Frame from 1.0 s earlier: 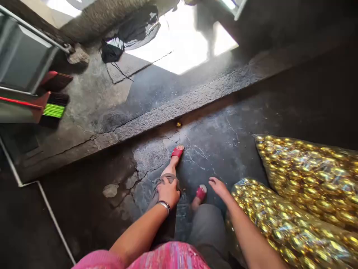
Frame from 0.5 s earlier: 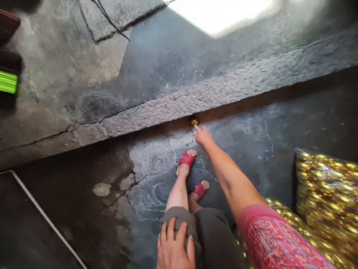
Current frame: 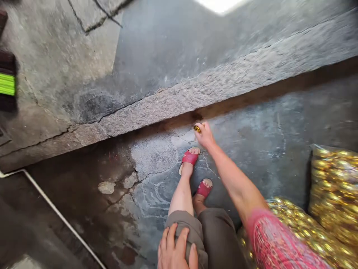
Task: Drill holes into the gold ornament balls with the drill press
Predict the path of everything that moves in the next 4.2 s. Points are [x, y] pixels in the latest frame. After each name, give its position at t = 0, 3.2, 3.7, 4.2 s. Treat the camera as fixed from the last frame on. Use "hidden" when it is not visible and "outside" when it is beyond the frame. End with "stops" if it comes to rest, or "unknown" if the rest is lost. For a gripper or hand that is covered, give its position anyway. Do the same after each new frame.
gold ornament ball: [197, 129] hidden hidden outside

